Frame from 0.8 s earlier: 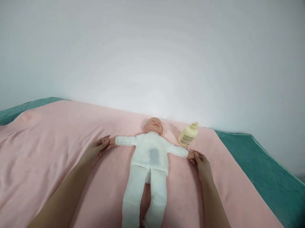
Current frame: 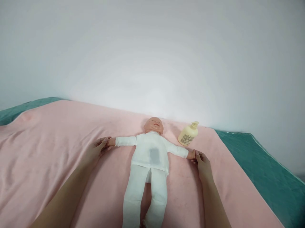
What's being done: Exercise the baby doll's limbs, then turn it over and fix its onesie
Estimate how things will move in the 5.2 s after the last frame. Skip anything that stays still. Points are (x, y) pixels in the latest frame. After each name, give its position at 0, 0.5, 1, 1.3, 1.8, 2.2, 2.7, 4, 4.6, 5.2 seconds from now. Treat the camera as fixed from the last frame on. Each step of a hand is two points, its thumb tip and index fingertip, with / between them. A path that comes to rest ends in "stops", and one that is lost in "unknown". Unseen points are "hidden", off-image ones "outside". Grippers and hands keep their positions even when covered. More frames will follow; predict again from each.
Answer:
baby doll in white onesie: (151, 162) (150, 162) (150, 162) (150, 162) (150, 162) (150, 162) (150, 162) (150, 162) (149, 158) (149, 154)
left hand: (108, 139)/(111, 137) (112, 140)/(111, 137) (108, 140)/(110, 135) (111, 141)/(111, 136) (106, 140)/(109, 135) (111, 141)/(111, 136) (107, 140)/(109, 135) (106, 140)/(109, 135) (106, 140)/(97, 133) (103, 197)/(101, 182)

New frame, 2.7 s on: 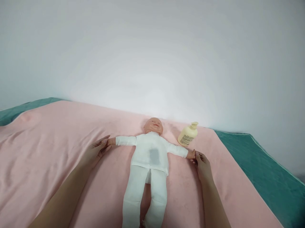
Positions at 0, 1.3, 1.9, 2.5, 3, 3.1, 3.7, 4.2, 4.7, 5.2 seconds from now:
baby doll in white onesie: (150, 162) (150, 162) (149, 159) (149, 154) (150, 165) (149, 165) (148, 176) (150, 171) (148, 165) (148, 162)
left hand: (107, 140)/(109, 136) (106, 140)/(109, 135) (106, 141)/(97, 134) (102, 197)/(101, 183) outside outside outside/(114, 219) (143, 172)/(142, 157) outside/(117, 227) outside

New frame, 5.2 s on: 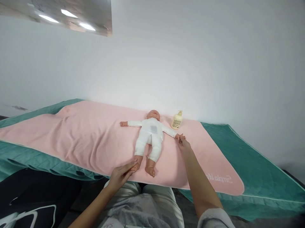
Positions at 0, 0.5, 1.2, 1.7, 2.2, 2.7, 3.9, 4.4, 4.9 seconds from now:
left hand: (132, 170)/(136, 162) (136, 152)/(137, 145) (147, 133)/(146, 127) (134, 164)/(136, 156) (133, 163)/(135, 154) (148, 130)/(147, 124) (133, 169)/(136, 160) (142, 134)/(141, 128) (146, 126)/(146, 122)
right hand: (181, 133)/(180, 133) (178, 127)/(177, 127) (159, 126)/(161, 125) (181, 130)/(180, 131) unknown

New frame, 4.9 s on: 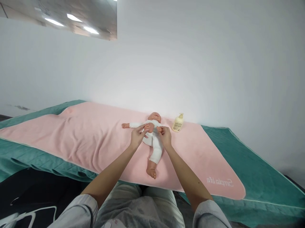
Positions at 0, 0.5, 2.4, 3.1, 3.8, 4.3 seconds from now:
left hand: (148, 128)/(148, 124) (142, 161)/(143, 154) (141, 171)/(143, 164) (147, 141)/(146, 135) (147, 147)/(146, 141) (138, 171)/(140, 166)
right hand: (159, 131)/(160, 128) (181, 130)/(181, 133) (182, 136)/(181, 137) (168, 130)/(170, 126) (170, 131)/(171, 126) (182, 137)/(182, 138)

